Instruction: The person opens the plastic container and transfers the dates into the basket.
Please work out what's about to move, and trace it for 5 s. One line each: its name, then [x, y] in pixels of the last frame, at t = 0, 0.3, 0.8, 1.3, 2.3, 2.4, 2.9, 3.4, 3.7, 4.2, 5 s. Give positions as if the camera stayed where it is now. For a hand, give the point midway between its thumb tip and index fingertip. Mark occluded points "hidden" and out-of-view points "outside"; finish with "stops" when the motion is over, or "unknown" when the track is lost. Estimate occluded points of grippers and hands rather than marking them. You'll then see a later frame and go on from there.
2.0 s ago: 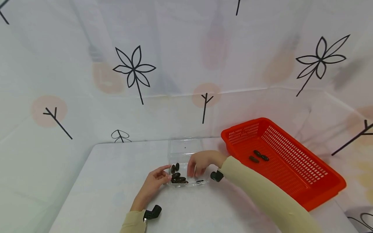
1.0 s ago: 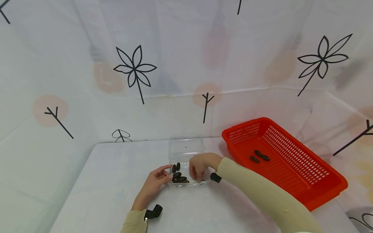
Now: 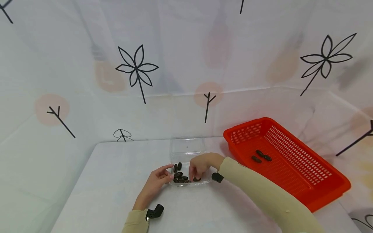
dark brown date: [197, 179] [196, 175] [199, 168] [212, 163] [250, 154] [253, 155] [261, 153] [261, 157] [262, 160] stops
right hand: [200, 180] [199, 176] [202, 169] [215, 164] [256, 155] [259, 155] [267, 153] [269, 158] [269, 158] [266, 152] [239, 147]

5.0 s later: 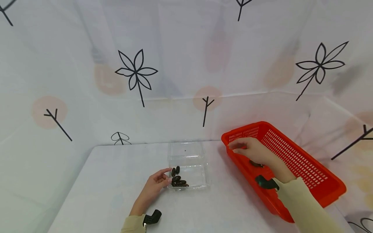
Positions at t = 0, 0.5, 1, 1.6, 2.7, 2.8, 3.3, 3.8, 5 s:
dark brown date: [176, 179] [176, 179] [176, 179] [177, 179] [177, 178] [178, 176] [190, 170] [214, 163] [264, 159]
right hand: [237, 150] [208, 159] [190, 168] [183, 180] [184, 178] [185, 177] [195, 170] [221, 163] [271, 160]

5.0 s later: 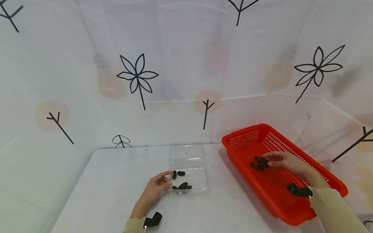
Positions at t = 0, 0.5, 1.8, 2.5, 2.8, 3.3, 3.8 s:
dark brown date: [265, 161] [268, 161] [271, 175] stops
right hand: [272, 162] [276, 163] [278, 167] [269, 160] [262, 158] [245, 156] [224, 159]

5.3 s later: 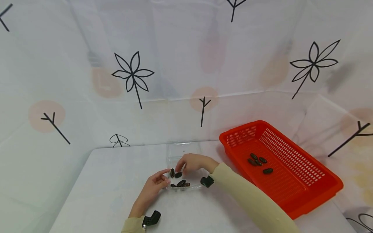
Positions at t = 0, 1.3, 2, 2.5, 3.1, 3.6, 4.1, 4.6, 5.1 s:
dark brown date: [178, 175] [178, 184] [186, 176] [202, 163] [238, 154] [251, 159] [253, 163] [258, 168] [258, 169]
right hand: [185, 174] [184, 184] [190, 175] [206, 163] [244, 154] [258, 159] [261, 162] [265, 165] [260, 158]

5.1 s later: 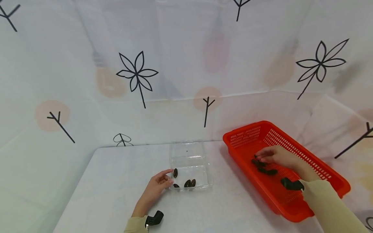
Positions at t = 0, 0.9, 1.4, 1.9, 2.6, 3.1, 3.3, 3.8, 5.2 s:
dark brown date: [193, 183] [193, 183] [193, 183] [193, 183] [193, 184] [193, 184] [193, 184] [194, 179] [236, 160]
right hand: [264, 159] [231, 158] [211, 164] [198, 172] [199, 184] [200, 184] [200, 182] [201, 176] [244, 160]

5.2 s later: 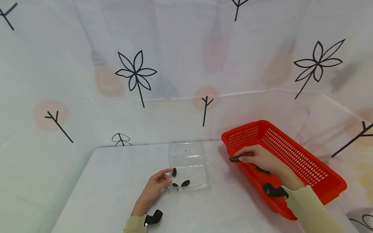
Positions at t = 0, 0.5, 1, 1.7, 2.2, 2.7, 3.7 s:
dark brown date: [234, 159] [252, 154] [267, 162] [269, 167] [268, 167] [268, 167] hidden
right hand: [243, 159] [262, 154] [276, 161] [278, 165] [278, 163] [272, 158] [235, 157]

